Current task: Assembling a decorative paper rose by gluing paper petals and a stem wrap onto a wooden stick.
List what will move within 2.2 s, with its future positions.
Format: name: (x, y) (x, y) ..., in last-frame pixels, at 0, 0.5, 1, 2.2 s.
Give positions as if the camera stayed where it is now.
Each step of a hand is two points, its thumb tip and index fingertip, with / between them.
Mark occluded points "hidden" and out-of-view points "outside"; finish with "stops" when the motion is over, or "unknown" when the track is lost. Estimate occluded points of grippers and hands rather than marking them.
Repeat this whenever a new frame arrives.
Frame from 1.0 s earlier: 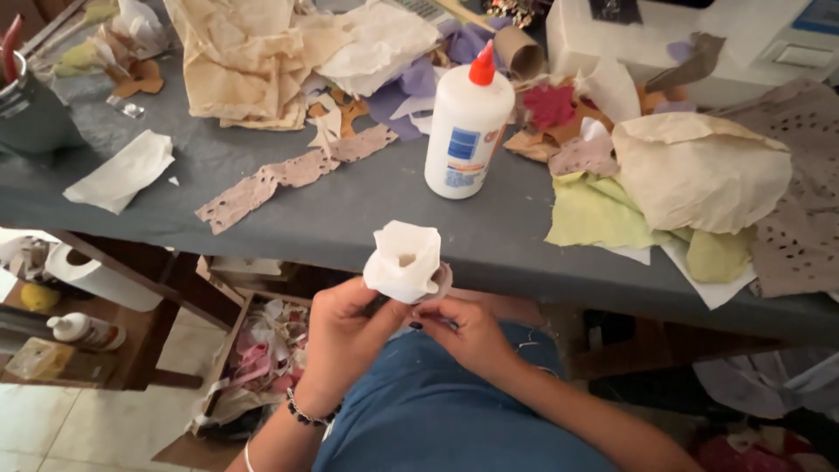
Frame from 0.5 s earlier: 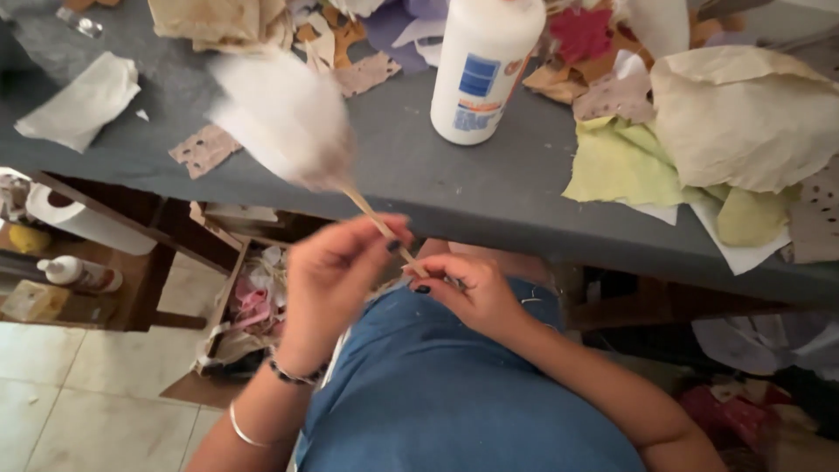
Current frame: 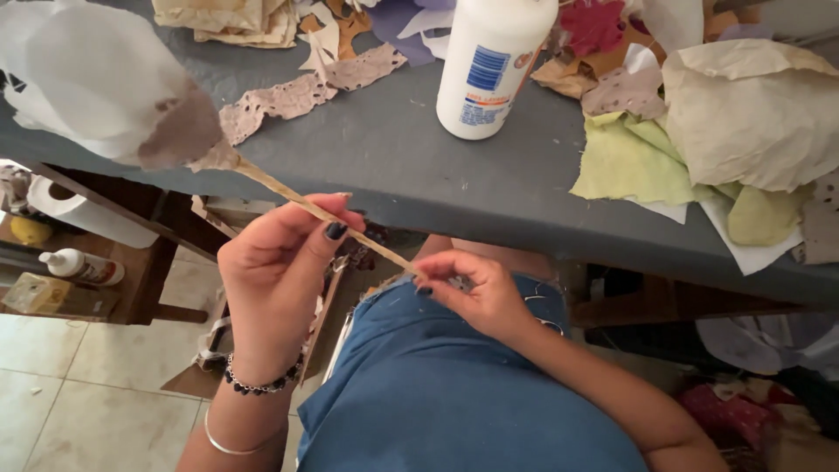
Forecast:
white paper rose on a wooden stick: (138, 108) (119, 136) (246, 262) (183, 171)
left hand: (339, 224)/(343, 205) (334, 242)/(336, 214) (276, 258)/(254, 243) (258, 245)/(258, 217)
right hand: (424, 288)/(417, 267) (426, 295)/(415, 268) (427, 298)/(423, 293) (430, 314)/(436, 320)

